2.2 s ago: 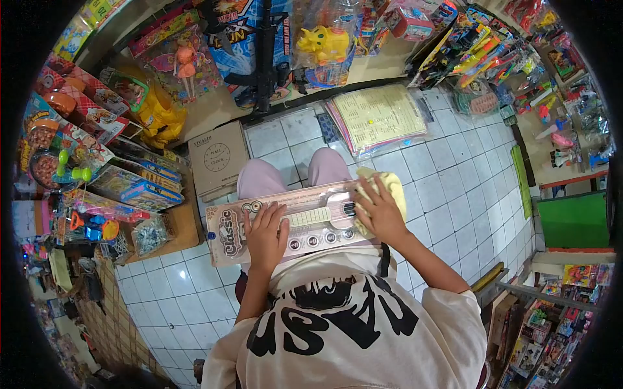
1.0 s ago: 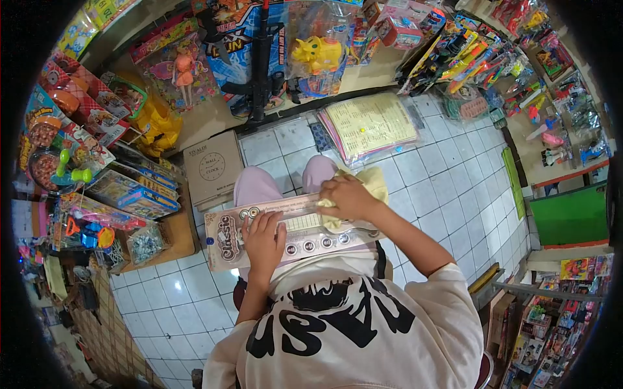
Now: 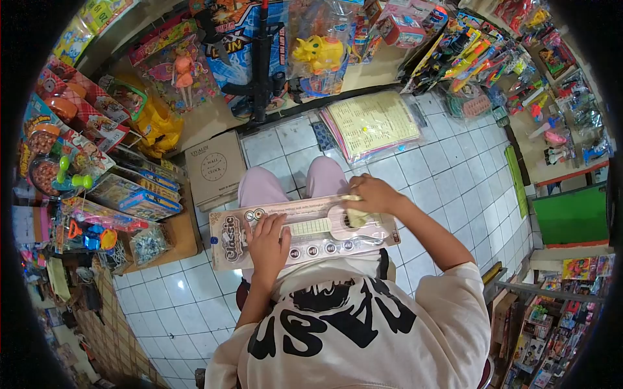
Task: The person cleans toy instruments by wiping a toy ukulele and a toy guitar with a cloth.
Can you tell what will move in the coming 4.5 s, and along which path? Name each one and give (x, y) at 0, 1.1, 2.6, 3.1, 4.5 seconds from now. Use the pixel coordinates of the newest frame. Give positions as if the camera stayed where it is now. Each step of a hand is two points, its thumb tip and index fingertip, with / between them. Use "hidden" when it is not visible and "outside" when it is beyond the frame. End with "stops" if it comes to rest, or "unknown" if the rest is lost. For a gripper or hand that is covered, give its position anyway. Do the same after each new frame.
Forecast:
packaged pink toy ukulele with blue hang tab: (304, 230) (293, 208) (291, 213) (293, 214) (285, 217)
pale yellow cloth: (356, 209) (380, 180) (357, 194) (387, 194) (291, 213)
left hand: (287, 231)/(283, 217) (288, 219)/(269, 203) (296, 225)/(278, 205) (296, 225)/(278, 204) (248, 240)/(233, 217)
right hand: (343, 208)/(349, 198) (366, 151)/(373, 159) (344, 222)/(326, 196) (387, 208)/(385, 177) (286, 216)/(277, 191)

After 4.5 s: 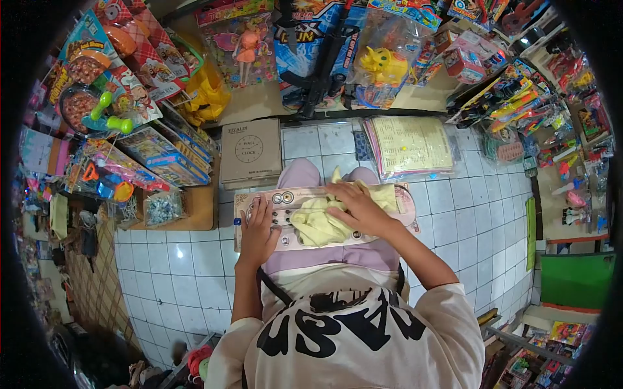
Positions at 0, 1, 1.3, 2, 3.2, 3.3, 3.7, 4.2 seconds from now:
pale yellow cloth: (333, 214) (414, 196) (353, 199) (348, 202) (333, 199) (333, 200) (343, 201) (349, 206)
left hand: (279, 230)/(269, 203) (278, 225)/(271, 204) (266, 222)/(268, 206) (257, 217)/(259, 201) (268, 217)/(269, 203) (267, 218)/(269, 204) (273, 217)/(275, 204) (264, 219)/(271, 202)
right hand: (328, 216)/(324, 189) (376, 211)/(371, 202) (318, 223)/(313, 217) (282, 216)/(271, 196) (295, 231)/(280, 207) (297, 233)/(284, 206) (340, 227)/(328, 202) (351, 210)/(327, 193)

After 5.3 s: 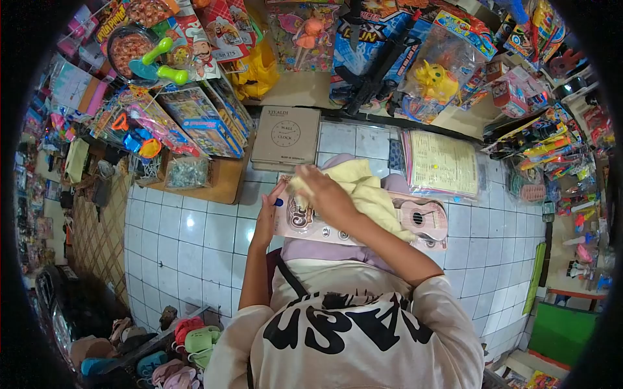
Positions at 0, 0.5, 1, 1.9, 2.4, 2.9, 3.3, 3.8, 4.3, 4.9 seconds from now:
packaged pink toy ukulele with blue hang tab: (360, 214) (367, 216) (373, 215) (373, 203) (379, 200) (495, 140) (532, 125) (511, 96) (518, 112) (553, 136)
pale yellow cloth: (358, 194) (364, 199) (364, 203) (399, 24) (393, 34) stops
left hand: (264, 193)/(285, 183) (299, 208)/(297, 215) (302, 206)/(297, 214) (302, 202)/(301, 208) (329, 184)/(326, 171) (479, 125)/(482, 113) (514, 75)/(510, 87) (476, 54)/(479, 61) (488, 71)/(485, 83) (528, 81)/(524, 94)
right hand: (299, 195)/(298, 170) (318, 247)/(309, 233) (381, 199)/(368, 198) (350, 46)/(347, 27) (370, 184)/(356, 172) (518, 137)/(514, 136) (545, 131)/(540, 124) (559, 100)/(544, 86) (565, 119)/(565, 112) (582, 156)/(585, 152)

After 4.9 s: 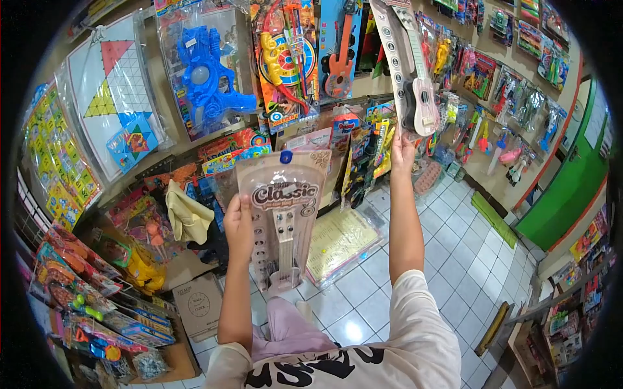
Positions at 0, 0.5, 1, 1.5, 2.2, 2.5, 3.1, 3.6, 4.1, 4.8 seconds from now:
packaged pink toy ukulele with blue hang tab: (283, 220) (349, 121) (374, 70) (382, 58) (379, 61) (376, 64) (350, 45) (328, 82) stops
packaged pink toy guitar with green sticker: (409, 64) (453, 105) (478, 171) (473, 186) (478, 178) (477, 179) (463, 172) (394, 158) (282, 283) (203, 352)
left hand: (244, 195)/(254, 203) (336, 47)/(339, 55) (366, 0)/(364, 3) outside outside outside/(356, 3) (347, 0)/outside (320, 108)/(305, 91) (205, 291)/(204, 283) (175, 353)/(178, 346)
right hand: (404, 133)/(406, 124) (445, 187)/(452, 178) (456, 251)/(464, 245) (457, 263)/(468, 262) (459, 264)/(469, 261) (458, 265)/(468, 262) (445, 266)/(458, 263) (405, 275)/(418, 260) (372, 298)/(368, 275) (298, 326)/(304, 317)

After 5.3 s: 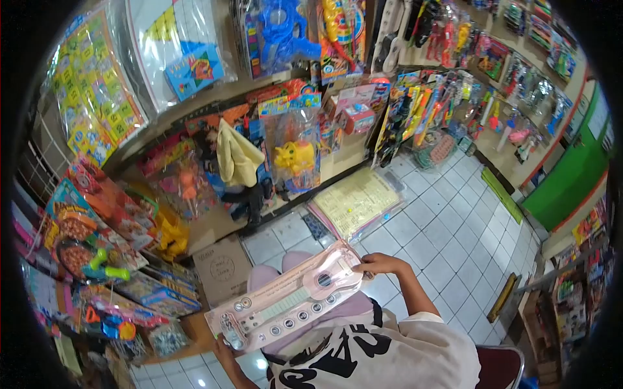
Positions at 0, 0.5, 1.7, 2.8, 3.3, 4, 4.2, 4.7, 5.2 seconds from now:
packaged pink toy guitar with green sticker: (287, 300) (302, 295) (294, 295) stops
pale yellow cloth: (237, 156) (237, 156) (247, 157) (337, 276) (333, 273) (320, 279) (325, 275) (313, 281) (319, 279)
left hand: (218, 333)/(223, 334) (230, 325)/(233, 326) (270, 300)/(267, 296) (270, 300)/(268, 293) (257, 310)/(254, 301) (265, 312)/(256, 303) (267, 312)/(257, 302) (269, 316)/(256, 302) (271, 316)/(259, 301)
right hand: (355, 269)/(363, 272) (367, 264)/(374, 269) (269, 151)/(266, 142) (327, 296)/(310, 287) (320, 293)/(302, 287) (305, 299)/(293, 286) (322, 288)/(312, 275) (286, 311)/(269, 292) (319, 297)/(302, 279)

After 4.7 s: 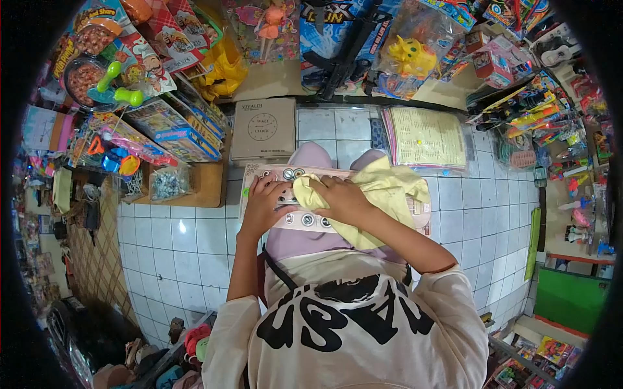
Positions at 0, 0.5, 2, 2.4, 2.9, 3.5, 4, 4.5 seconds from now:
pale yellow cloth: (372, 198) (384, 202) (328, 184) (332, 187) (332, 188) (338, 187) (405, 208) (380, 197)
left hand: (296, 209)/(289, 185) (298, 210)/(294, 186) (234, 191)/(254, 168) (241, 191)/(269, 173) (266, 191)/(271, 173) stops
right hand: (318, 213)/(312, 181) (365, 218)/(359, 188) (273, 201)/(270, 195) (286, 224)/(286, 220) (295, 217)/(297, 209) (307, 222)/(315, 215) (395, 203)/(396, 195) (322, 213)/(302, 186)

